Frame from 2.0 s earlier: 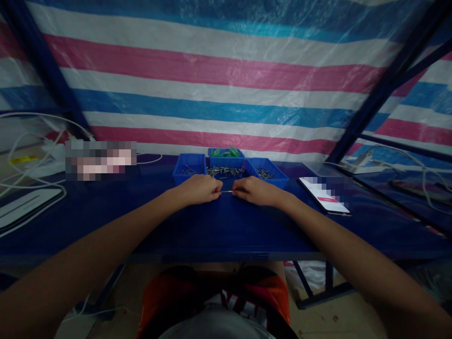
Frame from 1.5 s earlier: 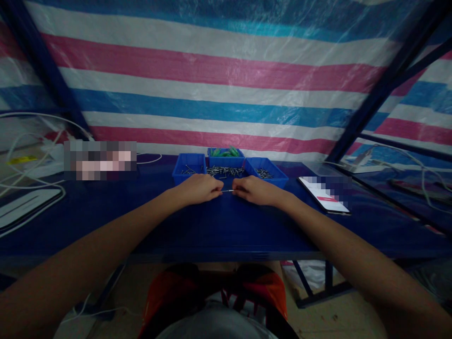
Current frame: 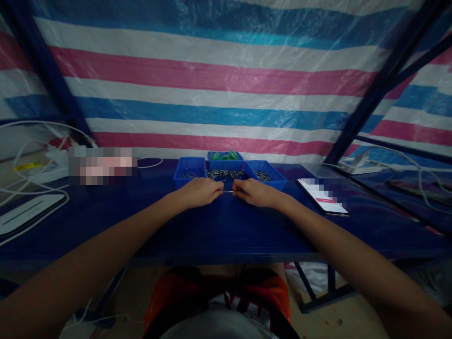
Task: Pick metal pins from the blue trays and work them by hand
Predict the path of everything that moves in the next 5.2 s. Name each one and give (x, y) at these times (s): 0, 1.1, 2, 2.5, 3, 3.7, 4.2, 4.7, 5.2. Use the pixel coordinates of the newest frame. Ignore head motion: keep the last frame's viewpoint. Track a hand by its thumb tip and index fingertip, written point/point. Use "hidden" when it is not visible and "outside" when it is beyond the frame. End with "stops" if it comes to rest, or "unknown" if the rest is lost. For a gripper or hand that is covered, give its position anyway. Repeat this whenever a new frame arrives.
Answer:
thin metal pin: (229, 192) (228, 193) (228, 187) (264, 164) hidden hidden hidden hidden hidden
right hand: (235, 194)/(236, 195) (235, 197)/(235, 196) (235, 189)/(234, 192) (263, 164)/(264, 166) (228, 190)/(223, 183) (226, 192)/(221, 187) (230, 192)/(224, 191) (229, 195)/(223, 191) (230, 198)/(225, 198)

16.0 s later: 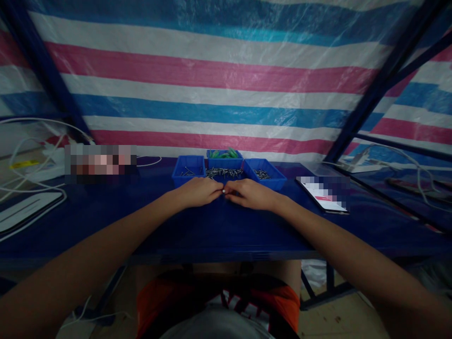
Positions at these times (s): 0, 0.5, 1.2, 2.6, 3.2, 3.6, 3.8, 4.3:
right hand: (228, 198)/(226, 197) (228, 198)/(226, 197) (228, 198)/(226, 198) (231, 196)/(232, 198) (232, 191)/(232, 191) (231, 192)/(231, 192) (233, 193)/(230, 193) (234, 188)/(234, 188)

